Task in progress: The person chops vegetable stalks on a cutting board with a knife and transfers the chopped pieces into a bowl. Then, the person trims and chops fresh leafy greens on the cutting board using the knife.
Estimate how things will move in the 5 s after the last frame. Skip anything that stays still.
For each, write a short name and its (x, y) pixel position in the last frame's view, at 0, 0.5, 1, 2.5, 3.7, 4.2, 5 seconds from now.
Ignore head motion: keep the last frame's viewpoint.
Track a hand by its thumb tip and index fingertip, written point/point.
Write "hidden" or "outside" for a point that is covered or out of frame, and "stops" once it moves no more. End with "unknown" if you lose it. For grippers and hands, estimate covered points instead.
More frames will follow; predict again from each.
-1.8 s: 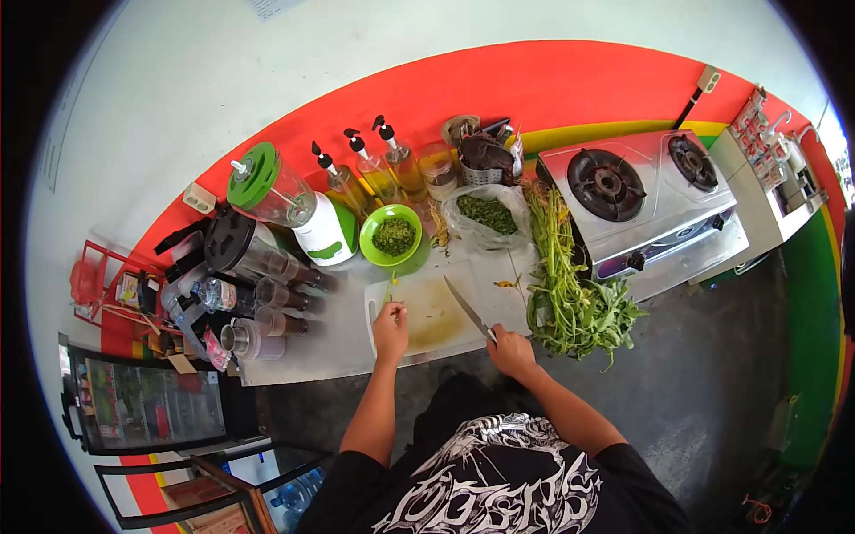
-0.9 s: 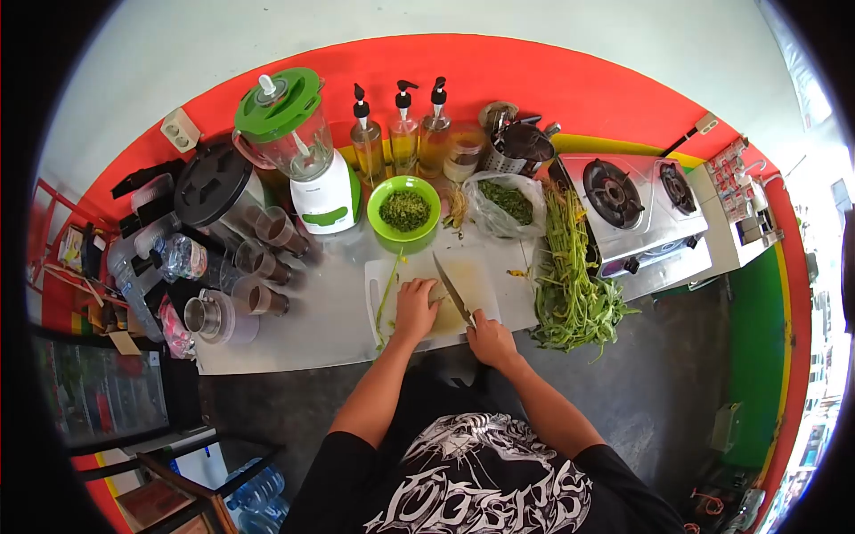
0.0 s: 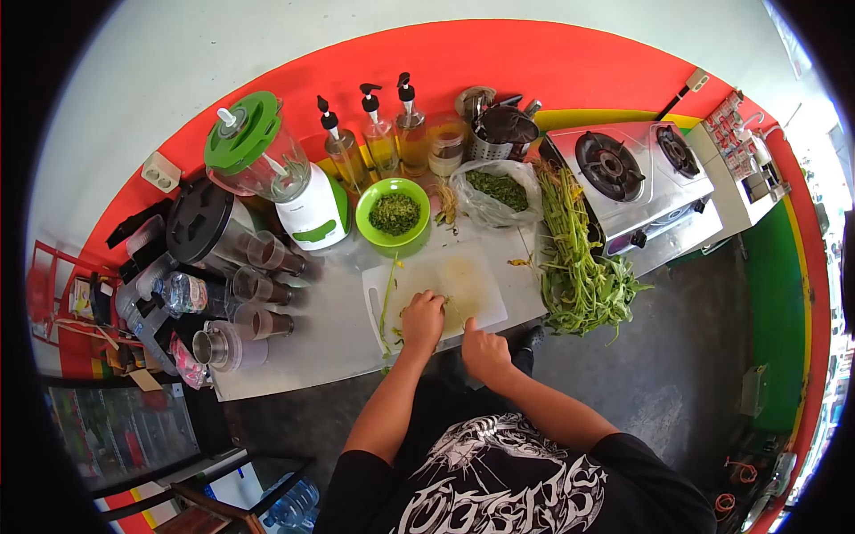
kitchen knife: (461, 310) (454, 310) (451, 305) (445, 307) (441, 307) (440, 302) (435, 302)
right hand: (469, 342)/(475, 331) (469, 347)/(473, 331) (467, 340)/(469, 324) (461, 347)/(463, 330) (453, 343)/(458, 326) (453, 340)/(457, 325) (450, 341)/(453, 321)

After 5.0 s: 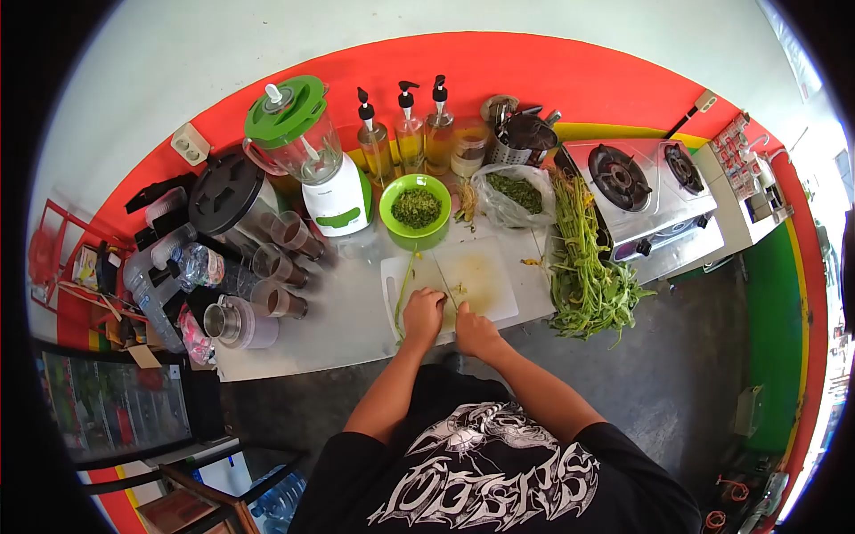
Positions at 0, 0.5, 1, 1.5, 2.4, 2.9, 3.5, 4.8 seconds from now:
kitchen knife: (450, 294) (452, 307) (448, 302) (445, 296) (445, 301) (441, 298) (439, 298) (440, 312)
right hand: (463, 332)/(466, 313) (466, 348)/(470, 330) (457, 342)/(463, 323) (457, 334)/(462, 315) (460, 343)/(464, 326) (458, 344)/(462, 327) (460, 345)/(464, 328) (456, 355)/(459, 339)

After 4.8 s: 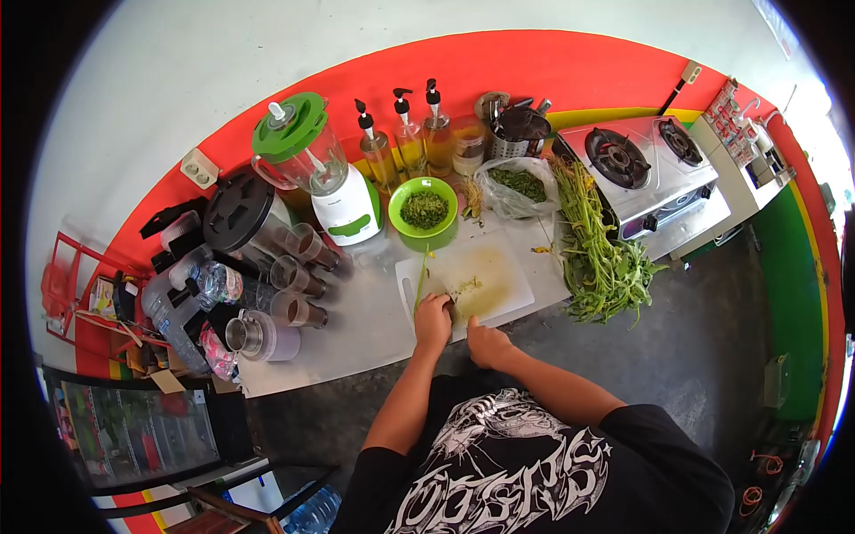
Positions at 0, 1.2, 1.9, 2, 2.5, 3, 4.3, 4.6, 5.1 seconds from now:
kitchen knife: (457, 307) (456, 311) (460, 295) (472, 289) (481, 278) (506, 275) (498, 282) (491, 278) (443, 290)
long green vegetable stalk: (421, 284) (421, 284) (421, 284) (421, 284) (417, 289) (410, 286) (435, 309) (438, 298) (427, 307)
chopped stalk pieces: (469, 286) (469, 286) (469, 286) (478, 283) (492, 270) (508, 273) (501, 268) stops
left hand: (447, 305)/(450, 300) (444, 305)/(441, 300) (429, 326)/(420, 314) (429, 327)/(421, 313) (427, 327)/(422, 315) (421, 307)/(410, 297) (481, 304)/(480, 284) (434, 321)/(421, 305) (419, 323)/(414, 318)
right hand: (477, 347)/(479, 332) (476, 344)/(477, 330) (482, 335)/(483, 319) (494, 327)/(495, 316) (505, 317)/(506, 305) (523, 317)/(527, 303) (513, 321)/(519, 308) (508, 317)/(513, 301) (472, 319)/(473, 303)

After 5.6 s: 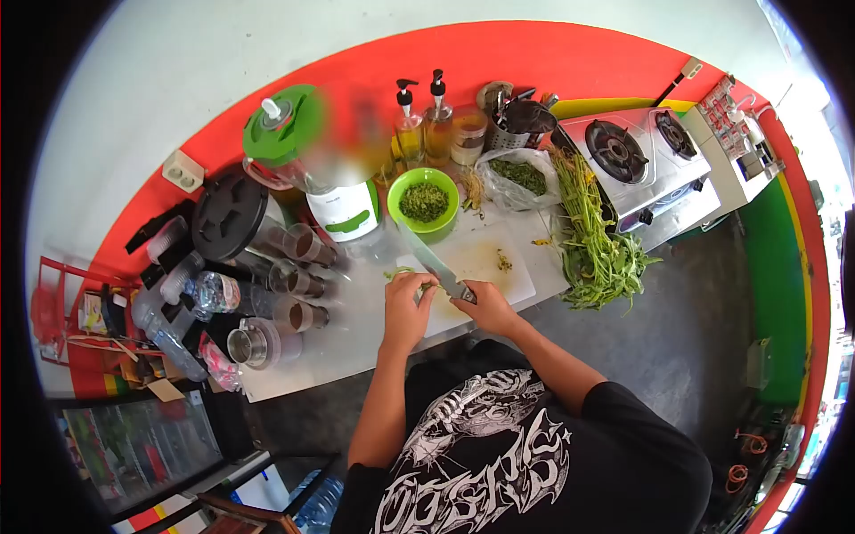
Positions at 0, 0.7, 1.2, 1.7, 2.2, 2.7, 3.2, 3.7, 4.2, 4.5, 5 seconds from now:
kitchen knife: (440, 268) (458, 252) (460, 264) (457, 253) (451, 275) (470, 264) (466, 291) (455, 260) (457, 261) (447, 275) (442, 274)
long green vegetable stalk: (430, 283) (465, 284) (456, 282) (465, 269) (451, 272) (435, 295) (438, 287) (467, 277) (476, 276) (471, 292) (473, 307)
left hand: (437, 289)/(435, 283) (464, 291)/(463, 287) (446, 282)/(441, 278) (457, 278)/(452, 272) (450, 282)/(445, 278) (431, 293)/(427, 280) (432, 288)/(439, 285) (453, 287)/(454, 278) (468, 294)/(464, 286) (461, 296)/(460, 289) (455, 294)/(457, 287)
right hand: (454, 301)/(460, 294) (466, 299)/(465, 299) (487, 296)/(473, 302) (485, 281)/(463, 269) (466, 291)/(451, 275) (480, 282)/(475, 269) (485, 308)/(486, 286) (484, 292)/(471, 272) (482, 292)/(466, 269) (476, 307)/(461, 284) (467, 309)/(457, 283)

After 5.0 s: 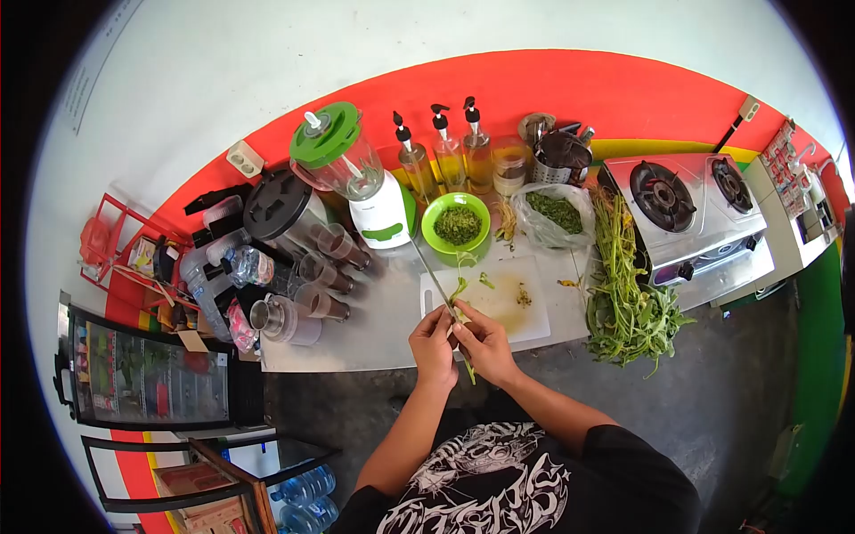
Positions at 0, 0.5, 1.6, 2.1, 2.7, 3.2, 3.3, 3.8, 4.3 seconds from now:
kitchen knife: (440, 290) (432, 284) (476, 300) (453, 309) (465, 299) (459, 306) (458, 311) (465, 321) (479, 325)
long green vegetable stalk: (457, 326) (453, 316) (402, 354) (454, 325) (448, 333) (387, 344) (388, 338) (401, 315) (399, 324)
small bunch of green leaves: (486, 282) (486, 282) (486, 282) (486, 282) (486, 282) (486, 282) (486, 282) (486, 282) (456, 304)
left hand: (448, 312)/(454, 307) (443, 308)/(445, 303) (401, 327)/(403, 318) (447, 323)/(452, 316) (449, 333)/(454, 331) (391, 365)/(394, 353) (392, 359)/(392, 346) (402, 329)/(403, 321) (451, 316)/(451, 305)
right hand: (455, 328)/(454, 302) (450, 322)/(451, 299) (489, 314)/(483, 323) (476, 337)/(461, 322) (478, 319)/(471, 309) (471, 314)/(469, 334) (471, 320)/(470, 341) (486, 343)/(490, 325) (502, 352)/(507, 325)

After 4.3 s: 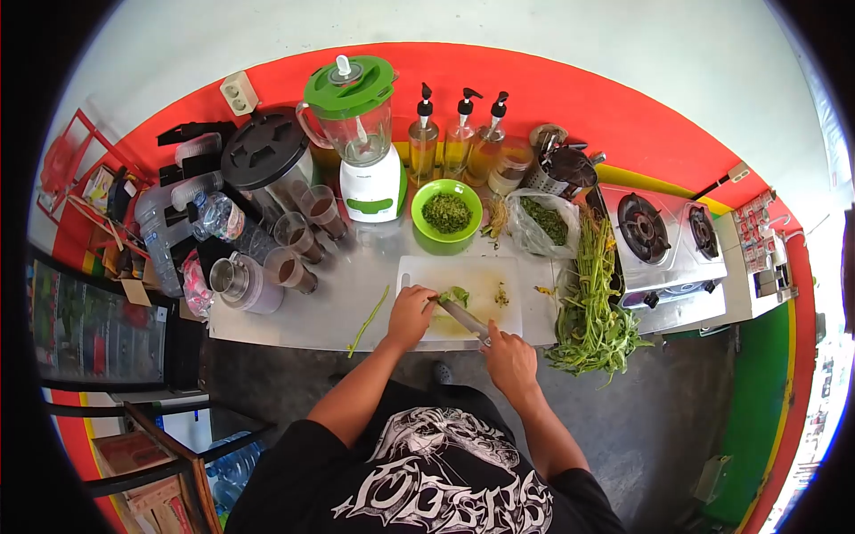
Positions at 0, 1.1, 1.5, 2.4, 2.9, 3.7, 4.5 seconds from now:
kitchen knife: (465, 319) (432, 308) (456, 302) (480, 307) (484, 306) (481, 316) (477, 323)
small bunch of green leaves: (454, 296) (423, 288) stops
single green leaf: hidden (409, 315) (406, 304) (461, 313) (466, 301) (467, 315) (473, 311)
left hand: (434, 306)/(435, 295) (401, 320)/(400, 315) (397, 310)/(396, 308) (460, 319)/(456, 308) (468, 309)/(468, 297) (452, 324)/(459, 318) (465, 323)/(471, 311)
right hand: (484, 349)/(493, 323) (434, 331)/(438, 315) (458, 327)/(462, 318) (485, 338)/(489, 339) (485, 340)/(492, 342) (485, 347)/(494, 346) (477, 345)/(486, 340)

